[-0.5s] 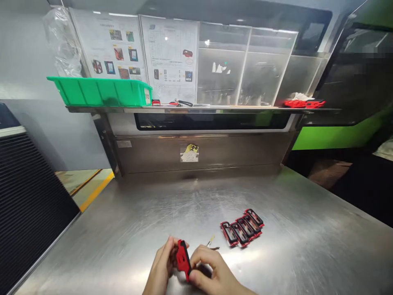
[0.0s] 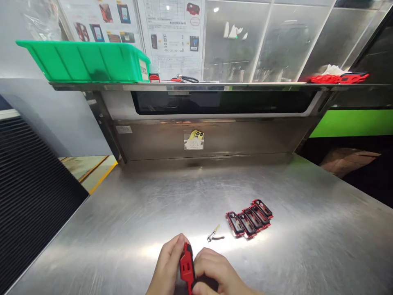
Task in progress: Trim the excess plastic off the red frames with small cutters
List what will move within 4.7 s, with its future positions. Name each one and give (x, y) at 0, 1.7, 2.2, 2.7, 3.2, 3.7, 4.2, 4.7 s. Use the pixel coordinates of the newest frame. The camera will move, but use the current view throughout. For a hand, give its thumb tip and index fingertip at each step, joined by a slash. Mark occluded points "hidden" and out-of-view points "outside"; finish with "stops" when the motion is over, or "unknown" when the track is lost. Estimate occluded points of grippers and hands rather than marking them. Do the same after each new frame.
red and black plastic frame: (187, 267) (194, 257) (199, 255) (196, 269) (196, 265) (198, 265) (192, 252) (202, 238)
left hand: (186, 235)/(188, 261) (194, 248)/(198, 259) (195, 258)/(200, 234) (196, 248)/(188, 275) (202, 246)/(195, 279) (202, 248)/(195, 285) (195, 238)/(192, 274) (198, 248)/(199, 245)

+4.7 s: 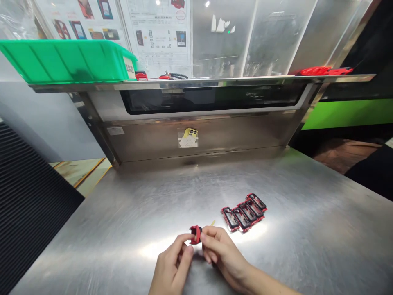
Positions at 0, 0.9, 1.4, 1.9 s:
left hand: (192, 245)/(194, 242) (194, 249)/(197, 255) (193, 248)/(198, 252) (189, 249)/(194, 259)

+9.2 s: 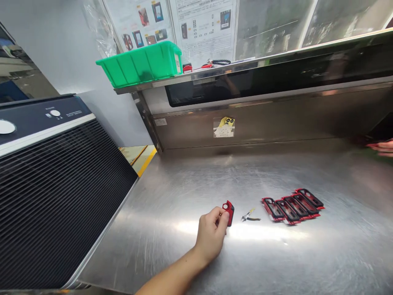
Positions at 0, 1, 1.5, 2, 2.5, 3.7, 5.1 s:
red and black plastic frame: (228, 213) (229, 212) (229, 213) (229, 214) (233, 219) (240, 228) (241, 225)
left hand: (228, 214)/(229, 226) (228, 213)/(230, 225) (229, 213)/(229, 226) (228, 208)/(227, 222) (229, 208)/(228, 226) (235, 218)/(234, 240) (236, 233)/(236, 215)

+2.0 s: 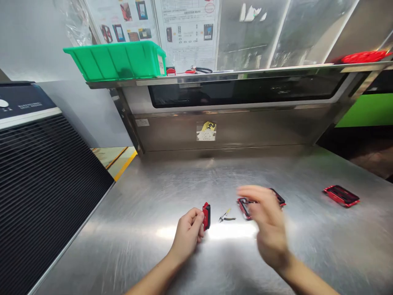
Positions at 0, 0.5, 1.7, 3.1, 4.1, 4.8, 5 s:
red and black plastic frame: (206, 216) (209, 222) (215, 230) (216, 227) (213, 228) (211, 228) (210, 230)
left hand: (205, 211)/(204, 225) (206, 211)/(205, 229) (211, 220)/(210, 242) (211, 235)/(212, 217) (208, 217)/(203, 247) (205, 213)/(212, 238) (204, 211)/(218, 253)

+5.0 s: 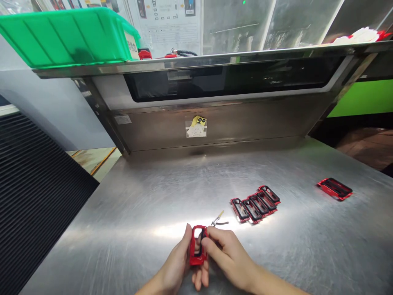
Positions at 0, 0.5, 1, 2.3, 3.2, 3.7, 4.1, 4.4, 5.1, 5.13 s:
red and black plastic frame: (198, 245) (197, 246) (197, 246) (198, 252) (196, 248) (190, 240) (189, 236) (192, 238) stops
small yellow-handled cutters: (219, 220) (219, 220) (219, 220) (219, 220) (209, 227) (205, 230) (202, 238) (197, 252) (195, 256) (195, 256)
left hand: (191, 223)/(208, 272) (194, 222)/(201, 275) (195, 223)/(200, 278) (195, 227)/(209, 269) (198, 225)/(205, 254) (187, 216)/(198, 238) (180, 217)/(195, 250) (184, 219)/(195, 260) (187, 219)/(194, 252) (186, 219)/(194, 252)
right hand: (202, 239)/(202, 255) (201, 244)/(204, 250) (201, 242)/(206, 251) (205, 228)/(206, 249) (215, 245)/(214, 248) (207, 236)/(206, 228) (206, 242)/(206, 233) (198, 253)/(197, 247) (195, 258)/(192, 252) (195, 258)/(192, 252)

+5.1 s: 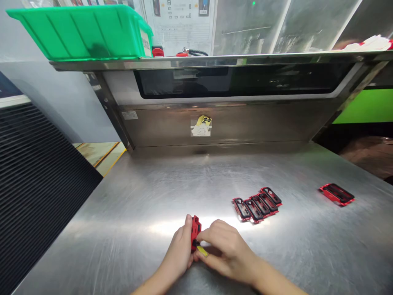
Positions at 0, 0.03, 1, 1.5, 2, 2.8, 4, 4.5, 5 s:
red and black plastic frame: (195, 233) (195, 233) (196, 232) (194, 232) (200, 249) (200, 234) (156, 207) (150, 211) (150, 211)
small yellow-handled cutters: (201, 247) (201, 247) (201, 243) (212, 217) (207, 217) stops
red and black plastic frame: (241, 209) (241, 209) (241, 209) (241, 209) (241, 209) (241, 209) (216, 218) (202, 237) (201, 235)
left hand: (191, 214)/(196, 246) (191, 214)/(196, 246) (192, 213)/(198, 249) (189, 212)/(199, 243) (202, 223)/(208, 262) (196, 215)/(202, 239) (165, 198)/(157, 194) (202, 222)/(205, 233) (202, 226)/(204, 236)
right hand: (199, 250)/(196, 245) (199, 250)/(196, 245) (199, 245)/(197, 246) (211, 220)/(208, 213) (208, 221)/(209, 244) (213, 216)/(211, 225) (220, 219)/(220, 206) (202, 247)/(203, 229) (203, 252)/(200, 227)

